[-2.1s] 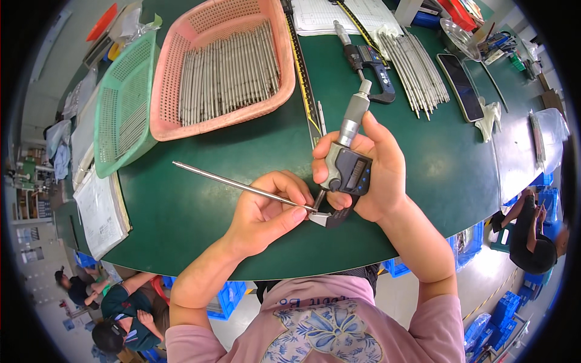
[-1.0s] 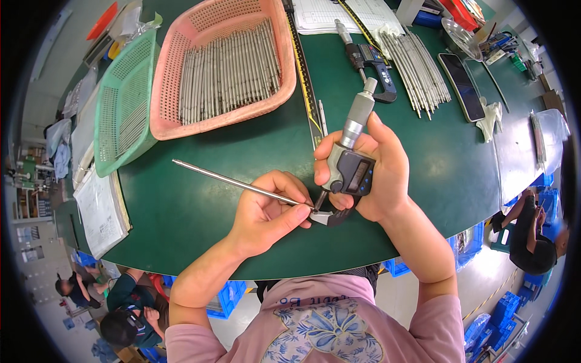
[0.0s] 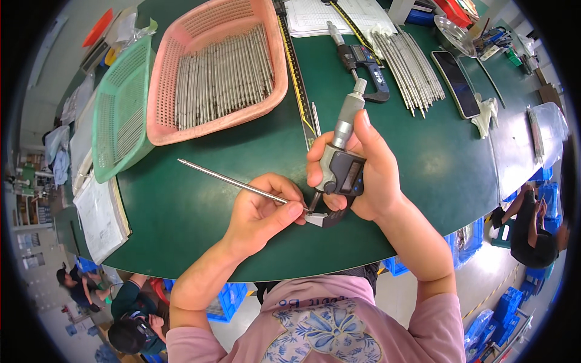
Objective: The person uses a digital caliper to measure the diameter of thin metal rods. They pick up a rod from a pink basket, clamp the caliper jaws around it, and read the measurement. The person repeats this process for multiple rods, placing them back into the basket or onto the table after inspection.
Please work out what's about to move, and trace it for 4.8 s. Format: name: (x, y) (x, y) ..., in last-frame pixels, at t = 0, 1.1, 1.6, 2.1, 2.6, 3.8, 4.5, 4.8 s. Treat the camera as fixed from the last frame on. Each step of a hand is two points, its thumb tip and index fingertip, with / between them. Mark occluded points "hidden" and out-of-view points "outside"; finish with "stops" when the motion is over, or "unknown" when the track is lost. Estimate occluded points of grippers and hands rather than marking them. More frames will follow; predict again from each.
thin steel rod: (243, 186) (243, 192) (238, 199) (239, 199) (239, 198) (236, 197) (240, 197) (235, 194)
left hand: (298, 206)/(295, 199) (301, 214)/(296, 203) (300, 217)/(294, 204) (302, 219)/(294, 206) (300, 218)/(294, 205) (300, 210)/(296, 203) (299, 213)/(296, 203) (294, 212)/(295, 201)

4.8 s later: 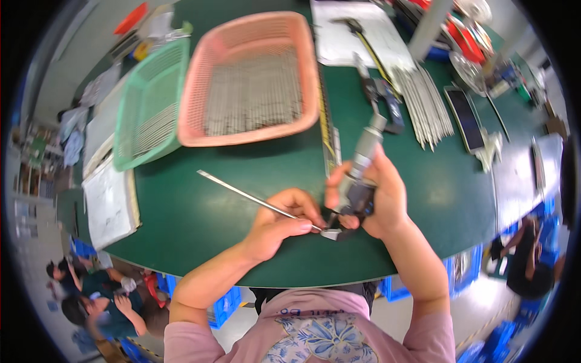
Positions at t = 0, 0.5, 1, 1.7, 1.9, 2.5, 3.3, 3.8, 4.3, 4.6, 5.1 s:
grey digital micrometer: (357, 191) (383, 175) (371, 187) (363, 187) (361, 186) (360, 187) stops
thin steel rod: (258, 201) (349, 178) (281, 171) (264, 186) (264, 188) (269, 192) stops
left hand: (310, 224)/(312, 214) (329, 212)/(328, 211) (304, 201)/(319, 170) (306, 206)/(311, 207) (306, 210)/(311, 208) (312, 215)/(316, 211) (313, 220)/(311, 206) (315, 225)/(313, 209) (316, 220)/(313, 212) stops
right hand: (385, 141)/(334, 181) (391, 148)/(389, 140) (376, 147)/(366, 152) (394, 141)/(344, 170) (389, 141)/(344, 169) (386, 142)/(342, 175) (378, 144)/(334, 173) (378, 143)/(336, 177) (377, 142)/(333, 173) (379, 141)/(335, 173) (380, 142)/(336, 177)

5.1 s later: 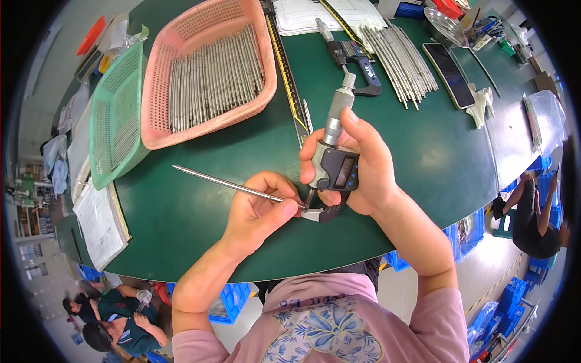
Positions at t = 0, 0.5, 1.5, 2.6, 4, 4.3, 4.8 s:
grey digital micrometer: (334, 163) (332, 162) (332, 164) (317, 168) (329, 159) (326, 159) (332, 127)
thin steel rod: (239, 187) (235, 194) (235, 200) (224, 200) hidden hidden hidden
left hand: (295, 202)/(290, 196) (296, 211)/(287, 198) (295, 213)/(287, 197) (264, 196)/(275, 190) (128, 142)/(130, 132) (133, 130)/(133, 131) (142, 136)/(144, 139)
right hand: (353, 106)/(309, 154) (349, 107)/(305, 151) (347, 107)/(305, 153) (333, 112)/(292, 160) (353, 128)/(313, 136) (345, 129)/(303, 138) (356, 98)/(318, 103)

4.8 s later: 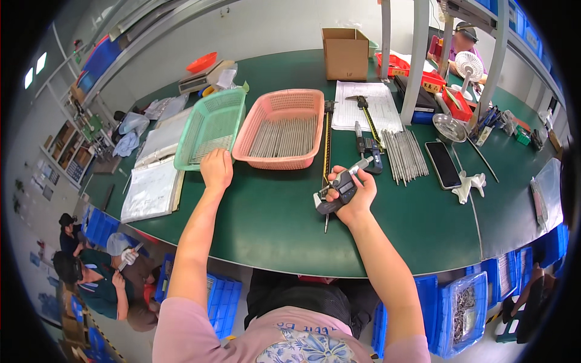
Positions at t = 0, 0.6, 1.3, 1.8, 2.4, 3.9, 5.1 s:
grey digital micrometer: (343, 185) (364, 183) (357, 187) (356, 187) (354, 183) stops
left hand: (228, 152)/(226, 156) (225, 158)/(215, 145) (256, 180)/(258, 170) (279, 122)/(278, 120) (308, 122)/(316, 118) (300, 122)/(307, 123) (302, 121)/(309, 125)
right hand: (360, 170)/(338, 169) (387, 172)/(365, 166) (378, 171)/(353, 172) (376, 172)/(351, 172) (374, 169)/(349, 170) (371, 168)/(348, 169) (369, 168)/(347, 169)

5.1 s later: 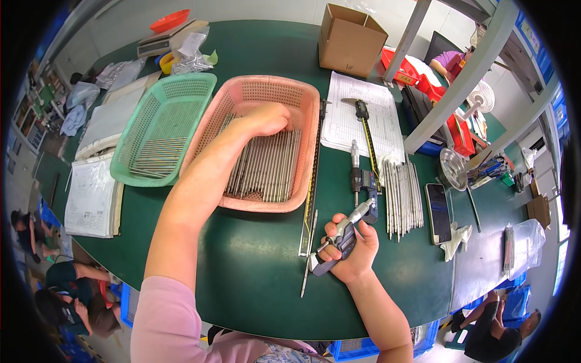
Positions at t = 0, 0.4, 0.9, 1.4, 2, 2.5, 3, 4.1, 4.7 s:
left hand: (282, 122)/(289, 128) (265, 114)/(273, 114) (267, 119)/(272, 120) (267, 119)/(273, 121) (271, 121)/(272, 126) (257, 112)/(258, 112) (259, 115)/(257, 118) (258, 104)/(245, 110) (256, 107)/(244, 113)

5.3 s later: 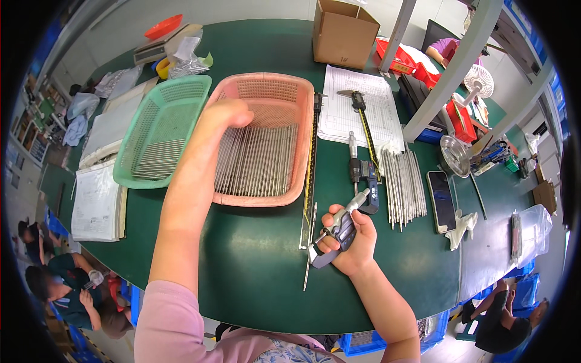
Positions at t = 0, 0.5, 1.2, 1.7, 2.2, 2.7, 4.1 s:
grey digital micrometer: (342, 228) (345, 229) (324, 220) (312, 204) (311, 208) (315, 210) (314, 217)
left hand: (248, 113)/(239, 118) (257, 116)/(241, 117) (283, 118)/(290, 103) (299, 111)/(304, 96) (289, 108)/(292, 92) (272, 116)/(278, 107) (260, 132)/(263, 116)
right hand: (359, 211)/(336, 209) (362, 212)/(339, 210) (338, 200)/(319, 201) (325, 187)/(307, 192) (328, 188)/(309, 191) (330, 190)/(313, 194) (330, 195)/(312, 196)

